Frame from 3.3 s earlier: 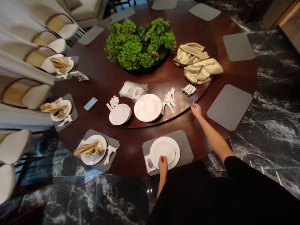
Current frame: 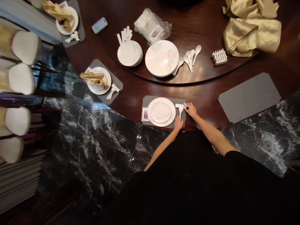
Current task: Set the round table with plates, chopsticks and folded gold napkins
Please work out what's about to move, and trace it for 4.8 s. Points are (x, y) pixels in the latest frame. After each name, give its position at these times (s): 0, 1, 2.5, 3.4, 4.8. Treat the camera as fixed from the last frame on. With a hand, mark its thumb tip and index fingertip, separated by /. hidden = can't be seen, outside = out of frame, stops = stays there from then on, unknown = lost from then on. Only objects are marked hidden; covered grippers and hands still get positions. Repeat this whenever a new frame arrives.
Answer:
left hand: (181, 120)/(181, 118) (182, 119)/(182, 119) (179, 124)/(176, 122) stops
right hand: (185, 109)/(185, 104) (184, 116)/(184, 116) (185, 109)/(184, 102) (184, 110)/(180, 106) (179, 119)/(181, 119)

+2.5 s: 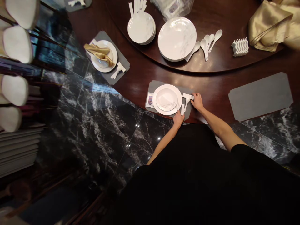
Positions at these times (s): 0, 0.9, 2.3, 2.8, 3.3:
right hand: (191, 100)/(192, 94) (191, 101)/(187, 97) (184, 110)/(186, 111) (185, 108)/(185, 108) (191, 104)/(191, 104)

